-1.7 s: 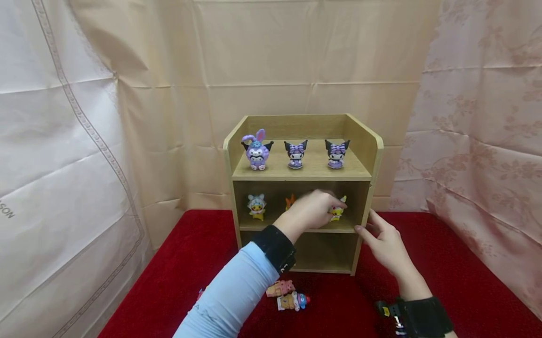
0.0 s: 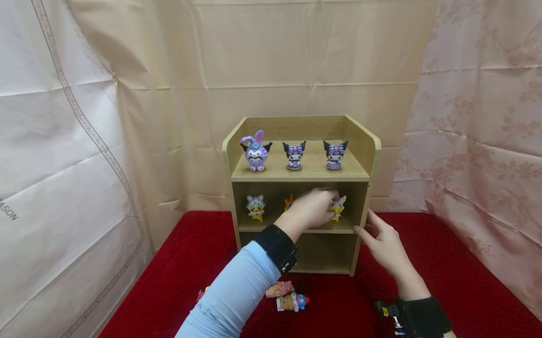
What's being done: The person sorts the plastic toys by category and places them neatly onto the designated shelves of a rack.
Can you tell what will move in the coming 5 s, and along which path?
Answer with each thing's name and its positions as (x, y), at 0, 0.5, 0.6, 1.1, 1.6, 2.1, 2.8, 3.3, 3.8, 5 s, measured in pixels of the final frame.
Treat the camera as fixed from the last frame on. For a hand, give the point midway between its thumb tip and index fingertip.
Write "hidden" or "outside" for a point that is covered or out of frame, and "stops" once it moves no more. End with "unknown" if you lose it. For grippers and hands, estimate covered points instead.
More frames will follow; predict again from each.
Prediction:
left hand: (338, 208) (339, 206) (339, 206) (334, 203) (326, 208) (310, 219) (275, 231) (252, 241) (234, 253) (208, 291)

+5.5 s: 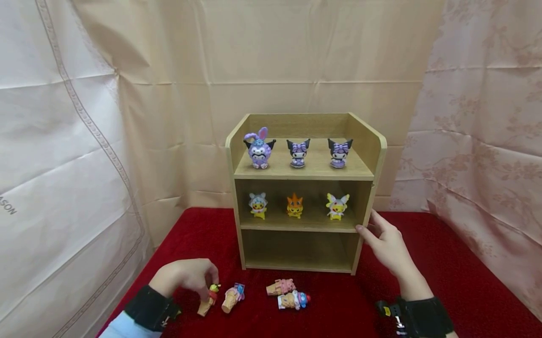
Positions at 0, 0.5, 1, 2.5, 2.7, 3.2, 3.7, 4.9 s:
red ice cream cone toy with yellow top: (208, 300) (211, 302) (213, 288) (243, 262) (245, 261) (253, 262) (257, 260) (261, 251)
left hand: (212, 293) (218, 296) (220, 285) (249, 261) (252, 260) (257, 262) (259, 261) (260, 251)

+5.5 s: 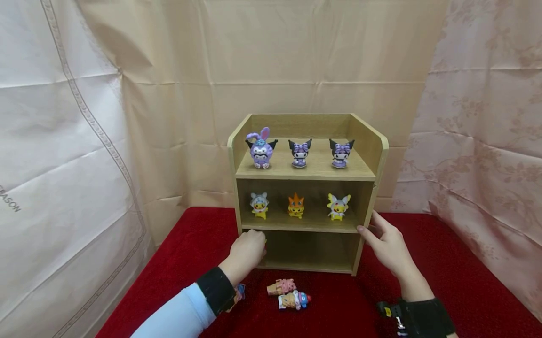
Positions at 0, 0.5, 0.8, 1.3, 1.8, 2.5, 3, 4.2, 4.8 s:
left hand: (263, 251) (263, 252) (262, 253) (261, 250) (261, 250) (260, 252) (256, 257) (239, 264) (238, 278)

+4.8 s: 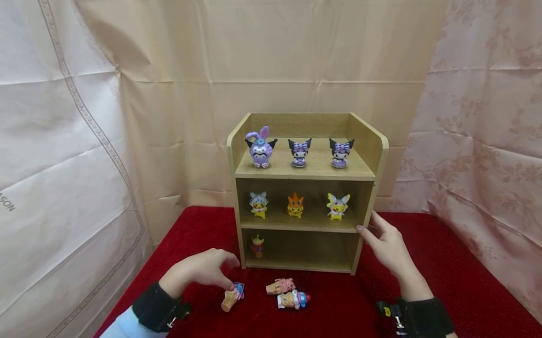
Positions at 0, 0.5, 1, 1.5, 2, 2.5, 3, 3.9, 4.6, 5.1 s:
blue and pink ice cream cone toy: (233, 297) (233, 297) (233, 299) (236, 294) (252, 277) (260, 263) (263, 255) (270, 261) (281, 260) (282, 255)
left hand: (237, 278) (239, 286) (238, 292) (242, 291) (259, 274) (266, 261) (269, 254) (276, 261) (285, 257) (288, 255)

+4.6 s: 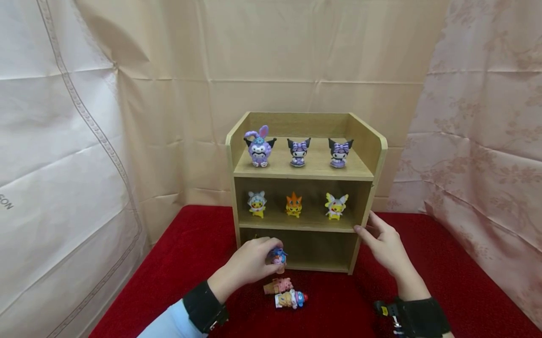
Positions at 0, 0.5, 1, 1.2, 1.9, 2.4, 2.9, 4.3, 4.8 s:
blue and pink ice cream cone toy: (279, 259) (280, 254) (280, 250) (281, 249) (276, 245) stops
left hand: (283, 257) (286, 254) (284, 249) (284, 249) (279, 245) (279, 244) (279, 243) (276, 254) (268, 255)

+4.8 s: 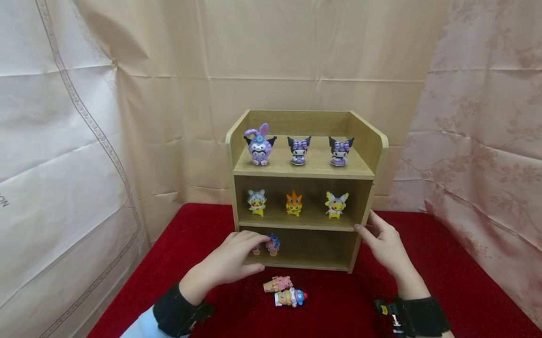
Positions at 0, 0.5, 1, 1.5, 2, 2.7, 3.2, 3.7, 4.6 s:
pink ice cream cone toy: (279, 284) (279, 284) (279, 284) (279, 284) (279, 284) (284, 282) (282, 277) (277, 268) (276, 257)
left hand: (268, 254) (267, 257) (280, 267) (287, 277) (288, 284) (284, 283) (286, 277) (283, 271) (282, 258)

